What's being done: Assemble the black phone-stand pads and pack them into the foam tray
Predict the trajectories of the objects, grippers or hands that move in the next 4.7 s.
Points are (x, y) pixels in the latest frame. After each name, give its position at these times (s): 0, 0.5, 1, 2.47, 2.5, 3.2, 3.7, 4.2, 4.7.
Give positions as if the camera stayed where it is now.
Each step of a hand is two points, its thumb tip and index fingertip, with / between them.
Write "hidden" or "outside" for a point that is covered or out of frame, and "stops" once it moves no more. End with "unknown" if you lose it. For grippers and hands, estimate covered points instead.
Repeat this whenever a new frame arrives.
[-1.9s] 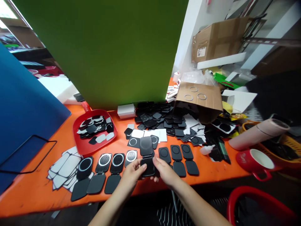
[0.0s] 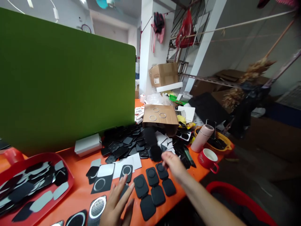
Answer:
black folding phone stand: (152, 144) (170, 114) (170, 115) (168, 116) stops
black folding phone stand: (125, 179) (125, 179) (125, 179) (127, 208) (128, 208) (119, 210) (126, 210) (128, 205) (128, 205)
right hand: (163, 152)/(162, 159) (174, 117)/(175, 122) (173, 123)/(173, 125) (139, 221)/(130, 219) (138, 222)/(129, 221) (137, 217)/(128, 218) outside unknown

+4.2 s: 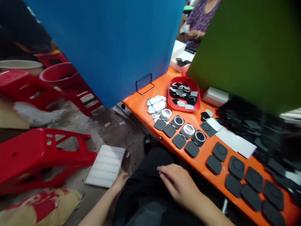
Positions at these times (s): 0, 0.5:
left hand: (130, 172)/(129, 171) (153, 148)/(152, 146)
right hand: (165, 176)/(158, 170) (200, 171)/(193, 166)

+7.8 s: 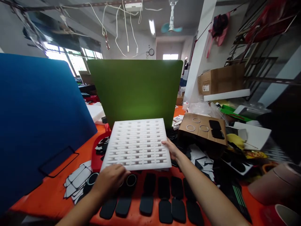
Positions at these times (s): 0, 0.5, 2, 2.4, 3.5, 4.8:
black folding phone stand: (165, 200) (165, 200) (163, 155) (131, 119) (133, 123) hidden
white slotted foam tray: (138, 144) (142, 144) (142, 145) (145, 150) (149, 152) hidden
left hand: (128, 171)/(124, 176) (113, 161)/(112, 155) (126, 146)/(128, 146) (128, 153)/(130, 151) (131, 154)/(131, 149) unknown
right hand: (163, 142)/(160, 136) (182, 164)/(179, 162) (174, 154)/(174, 154) (138, 120)/(139, 117) (136, 125)/(136, 123) (175, 181)/(176, 179)

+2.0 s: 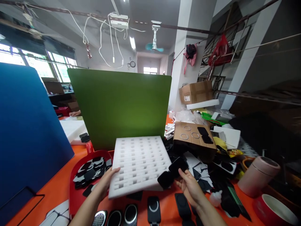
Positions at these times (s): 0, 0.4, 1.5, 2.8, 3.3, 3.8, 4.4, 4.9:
black folding phone stand: (172, 173) (130, 135) (130, 139) hidden (94, 158) (84, 161) (117, 182) (114, 155)
black folding phone stand: (185, 212) hidden hidden (191, 220) (191, 216) (169, 197) (127, 163) (113, 160)
white slotted foam tray: (140, 163) (144, 169) (149, 170) hidden (128, 197) (134, 198) outside (144, 204)
left hand: (122, 168)/(123, 168) (125, 177)/(125, 174) (129, 178)/(127, 171) unknown
right hand: (180, 169)/(179, 168) (135, 135)/(135, 131) (131, 141)/(130, 138) (185, 200)/(184, 196) (185, 207)/(184, 202) unknown

